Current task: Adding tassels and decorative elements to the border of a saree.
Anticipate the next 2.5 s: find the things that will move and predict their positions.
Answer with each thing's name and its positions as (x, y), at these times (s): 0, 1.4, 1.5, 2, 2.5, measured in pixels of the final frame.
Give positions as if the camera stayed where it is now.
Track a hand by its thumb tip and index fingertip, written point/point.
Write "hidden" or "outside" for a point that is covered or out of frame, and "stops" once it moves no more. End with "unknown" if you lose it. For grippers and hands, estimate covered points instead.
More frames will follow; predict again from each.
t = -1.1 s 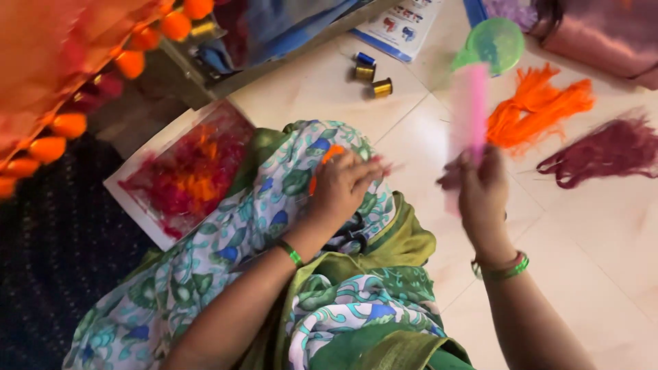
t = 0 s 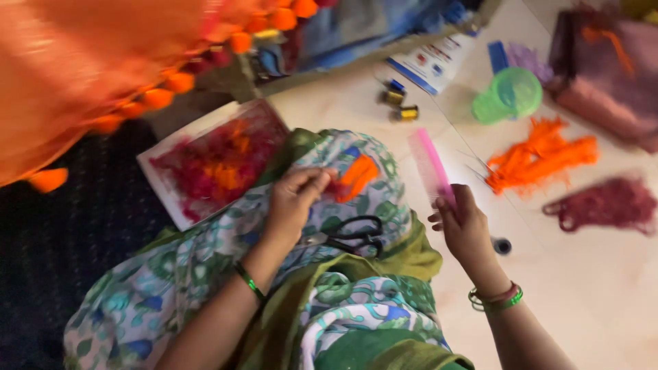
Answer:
pink comb: (433, 170) (187, 312) stops
small maroon thread bundle: (333, 187) (255, 200) (262, 207) hidden hidden
orange saree with tassels: (103, 57) (103, 57) (103, 57) (126, 53) (120, 53)
left hand: (329, 181)/(334, 179) (223, 214)/(199, 188) (185, 183)/(166, 157) (118, 167)/(147, 148) (145, 168)/(149, 155)
right hand: (438, 202)/(443, 194) (254, 175)/(250, 168) (254, 182)/(250, 176) (219, 142)/(219, 150) (203, 143)/(195, 149)

